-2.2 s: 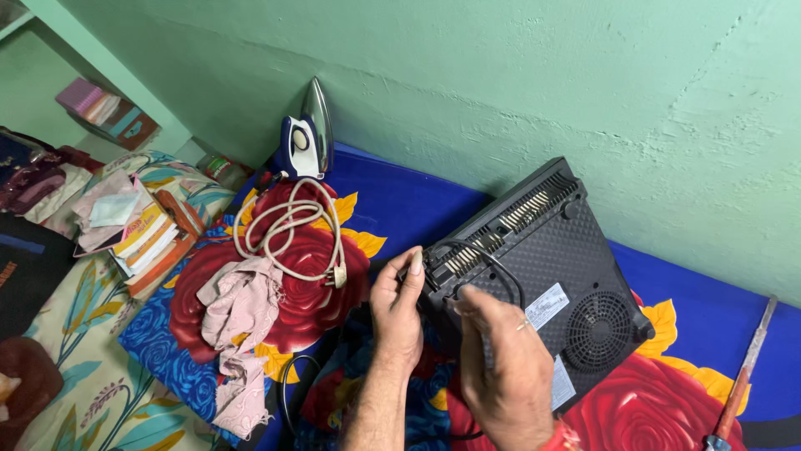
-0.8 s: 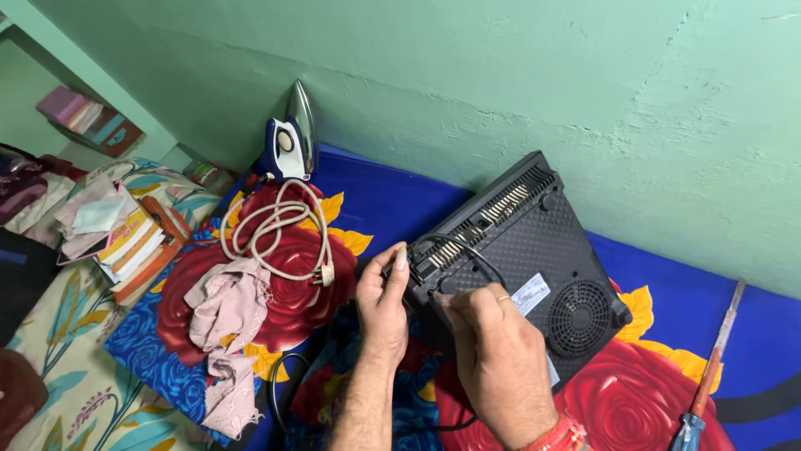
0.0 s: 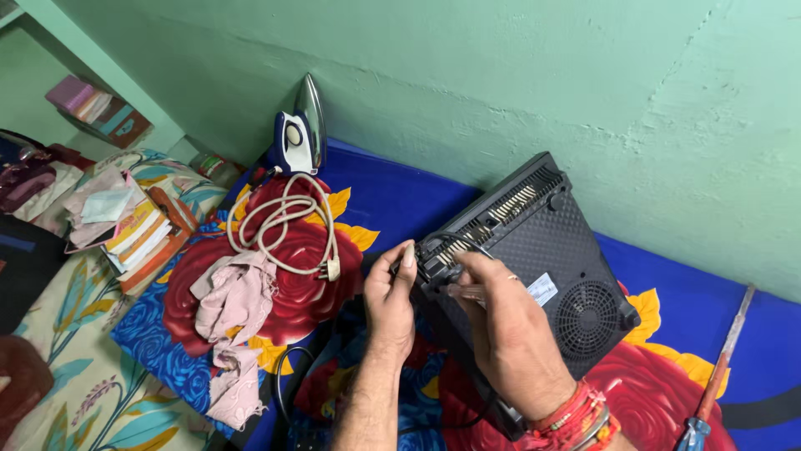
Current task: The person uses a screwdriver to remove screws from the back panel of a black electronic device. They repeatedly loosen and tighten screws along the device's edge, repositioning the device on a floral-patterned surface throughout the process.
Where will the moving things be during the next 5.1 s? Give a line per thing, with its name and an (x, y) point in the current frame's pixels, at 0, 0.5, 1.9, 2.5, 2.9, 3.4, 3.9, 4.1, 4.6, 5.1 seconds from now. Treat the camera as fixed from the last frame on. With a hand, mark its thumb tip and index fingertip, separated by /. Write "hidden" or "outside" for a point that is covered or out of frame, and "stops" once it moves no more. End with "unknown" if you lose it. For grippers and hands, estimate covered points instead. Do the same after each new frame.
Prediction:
black induction cooktop: (528, 283) (531, 276) (534, 275) (539, 279) (538, 274) (538, 276) (538, 277) (538, 276) (549, 269) (547, 266)
small clear-handled screwdriver: (461, 291) (488, 317) (478, 296) (469, 303) (468, 298) (465, 299) (466, 300) (478, 302) (474, 289) (474, 288)
left hand: (409, 256)/(412, 243) (412, 250)/(416, 238) (417, 250)/(422, 237) (421, 251)/(425, 238) (421, 251)/(425, 238) (422, 251)/(427, 239) (424, 251)/(428, 238) (423, 250)/(426, 235) (441, 227)/(444, 213) (445, 231)/(447, 218)
right hand: (466, 301)/(465, 261) (488, 324)/(500, 305) (470, 305)/(493, 288) (466, 317)/(488, 297) (474, 336)/(474, 305) (468, 326)/(469, 311) (475, 328)/(477, 316) (471, 317)/(494, 297) (482, 311)/(483, 303) (488, 313)/(474, 287)

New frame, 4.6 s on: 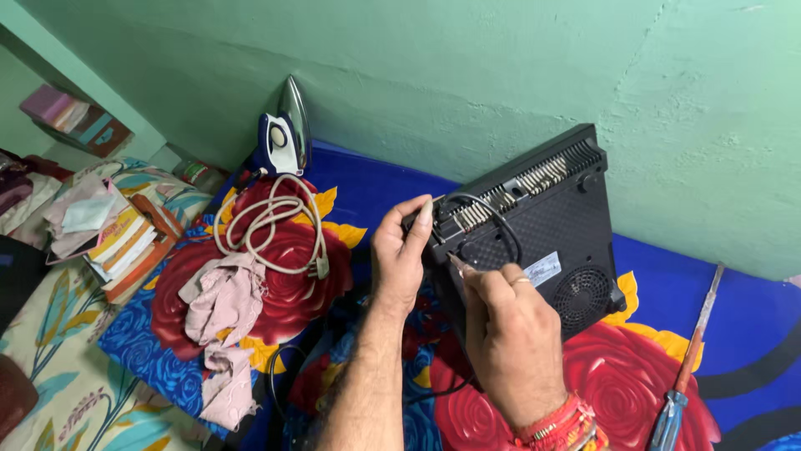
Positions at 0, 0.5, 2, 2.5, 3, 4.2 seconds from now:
small clear-handled screwdriver: (462, 267) (462, 266) (469, 269) (471, 269) (479, 272) (456, 255)
left hand: (428, 212)/(431, 199) (432, 216)/(433, 204) (437, 220)/(438, 207) (433, 221)/(437, 206) (434, 220)/(435, 207) (393, 220)/(417, 214)
right hand: (470, 287)/(471, 280) (475, 289)/(461, 265) (478, 289)/(464, 274) (482, 291)/(473, 275) (473, 277)/(500, 261) (417, 277)/(467, 236)

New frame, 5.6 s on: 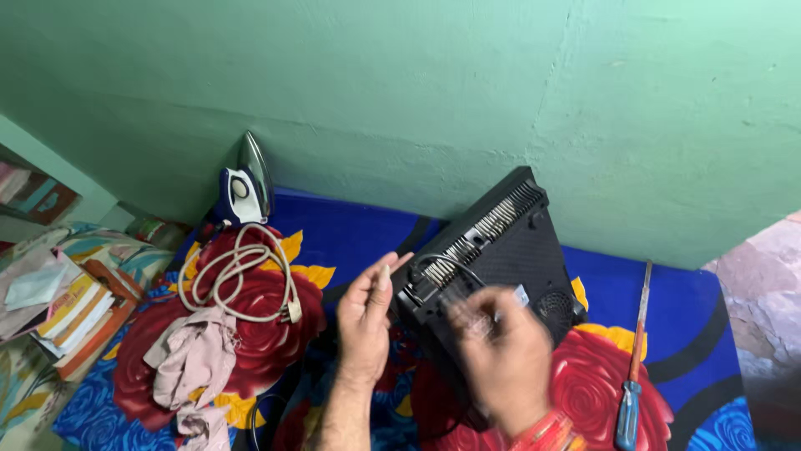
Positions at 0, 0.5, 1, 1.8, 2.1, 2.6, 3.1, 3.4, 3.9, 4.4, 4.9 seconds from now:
black induction cooktop: (498, 278) (433, 318) (422, 334) (434, 325) (436, 323) (438, 326) (438, 330) (436, 328) (438, 331) (434, 322) (444, 308)
small clear-handled screwdriver: (469, 318) (521, 226) (481, 236) (514, 255) (508, 249) (504, 252) (511, 253) (510, 251) (507, 249) (515, 252) (532, 254)
left hand: (385, 273)/(396, 256) (312, 266)/(332, 248) (443, 287)/(412, 246) (465, 281)/(433, 235) (467, 283)/(432, 234) (470, 285)/(436, 232) (473, 287)/(438, 232) (474, 288)/(439, 234) (474, 290)/(439, 234) (475, 278)/(436, 222) (487, 266)/(445, 205)
right hand: (458, 314)/(474, 308) (502, 235)/(495, 225) (464, 245)/(458, 233) (526, 265)/(531, 258) (517, 258)/(521, 253) (504, 263)/(511, 250) (503, 257)/(513, 242) (501, 256)/(510, 239) (506, 259)/(507, 242) (519, 265)/(525, 245) (534, 263)/(537, 247)

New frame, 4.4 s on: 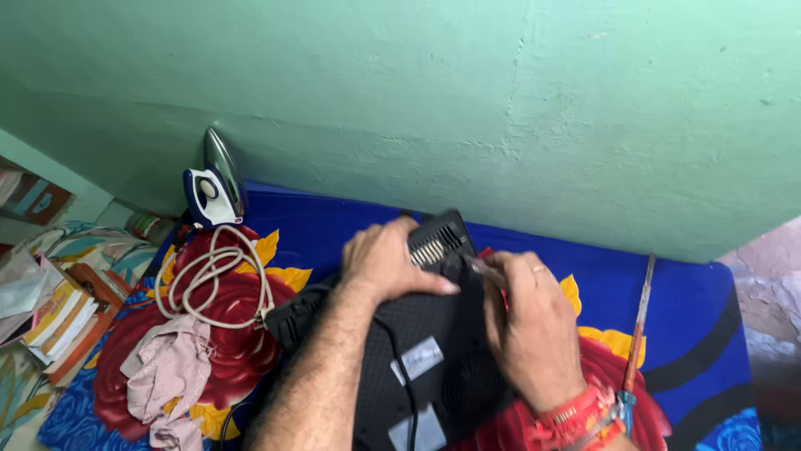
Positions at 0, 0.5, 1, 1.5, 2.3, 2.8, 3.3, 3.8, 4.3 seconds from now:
black induction cooktop: (408, 338) (414, 328) (420, 329) (399, 349) (405, 400) (410, 418) (424, 422) (424, 418) (396, 373)
small clear-handled screwdriver: (486, 269) (504, 273) (535, 301) (536, 327) (556, 389) (554, 401) (563, 401) (569, 401) (563, 380)
left hand: (450, 291)/(412, 227) (460, 281)/(416, 212) (483, 295)/(450, 221) (486, 321)/(485, 260) (486, 363)/(492, 336) (495, 374)/(498, 355) (507, 376)/(511, 359) (508, 373)/(513, 354) (495, 363)/(487, 308)
right hand: (490, 285)/(496, 262) (506, 284)/(510, 264) (537, 315)/(545, 289) (547, 350)/(543, 330) (547, 398)/(555, 384) (556, 415)/(548, 387) (558, 414)/(555, 393) (562, 413)/(566, 394) (555, 387)/(570, 374)

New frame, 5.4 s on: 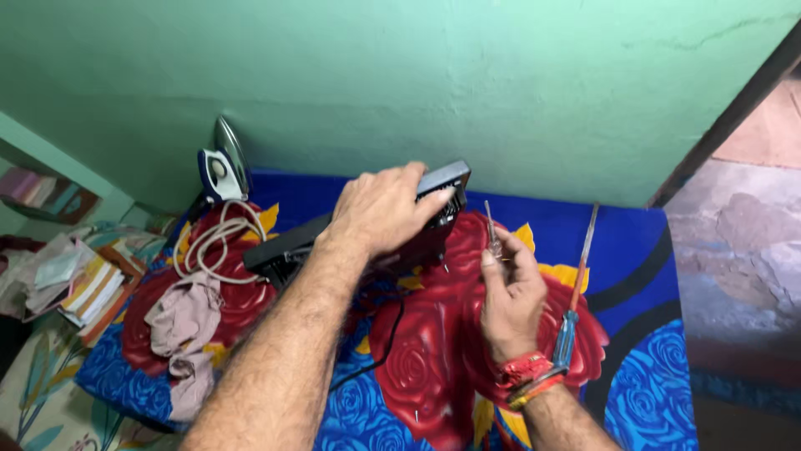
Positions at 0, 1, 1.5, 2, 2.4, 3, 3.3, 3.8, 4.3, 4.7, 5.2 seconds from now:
black induction cooktop: (369, 244) (371, 234) (373, 235) (360, 224) (364, 219) (357, 207) (354, 206) (354, 206) (357, 204) (361, 211) (351, 199)
small clear-handled screwdriver: (493, 237) (477, 197) (488, 223) (450, 351) (419, 417) (458, 270) (453, 275) (556, 275) (445, 333) (404, 333) (353, 333)
left hand: (449, 194)/(418, 173) (430, 165)/(421, 162) (442, 186)/(419, 146) (399, 197)/(390, 135) (403, 191)/(393, 136) (392, 184)/(382, 132) (392, 185)/(382, 131) (390, 184)/(384, 128) (396, 182)/(385, 127) (402, 185)/(392, 131) (396, 181)/(390, 123)
right hand: (488, 255)/(496, 233) (456, 194)/(467, 190) (478, 234)/(478, 238) (451, 372)/(456, 365) (417, 433)/(427, 419) (455, 280)/(459, 277) (457, 280)/(461, 275) (555, 280)/(562, 281) (458, 330)/(449, 311) (354, 341)/(353, 322) (373, 335)/(378, 323)

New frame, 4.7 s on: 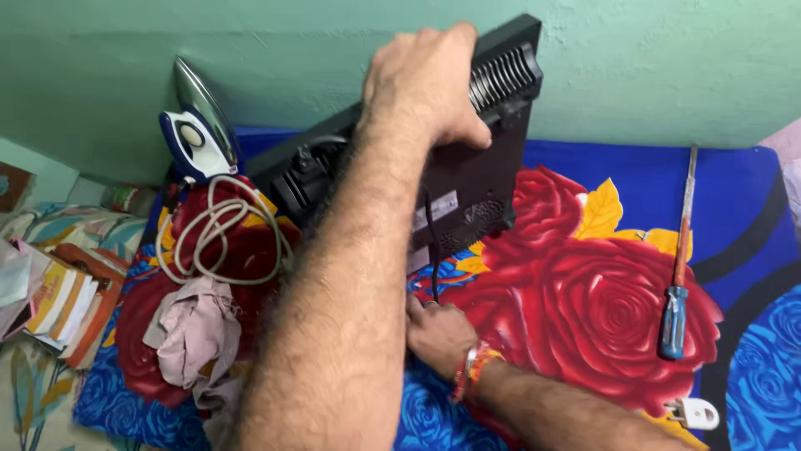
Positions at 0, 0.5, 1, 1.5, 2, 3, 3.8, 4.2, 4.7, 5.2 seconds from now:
black induction cooktop: (419, 182) (409, 170) (411, 177) (455, 190) (450, 221) (436, 266) (453, 263) (447, 266) stops
small clear-handled screwdriver: (476, 321) (415, 330) (646, 215) (605, 213) (591, 253) (554, 317) (574, 306) stops
left hand: (478, 139)/(455, 56) (476, 135)/(456, 41) (479, 152)/(449, 37) (498, 139)/(473, 42) (443, 154)/(402, 98) (386, 200)/(383, 178) (401, 198)/(401, 167) (388, 201)/(391, 185) (381, 200)/(362, 182) (520, 388)/(503, 370)
right hand: (409, 332)/(402, 309) (438, 328)/(443, 313) (649, 223)/(655, 216) (592, 218)/(591, 203) (575, 252)/(580, 238) (535, 316)/(529, 315) (552, 311)/(546, 311) (552, 309)/(545, 312) stops

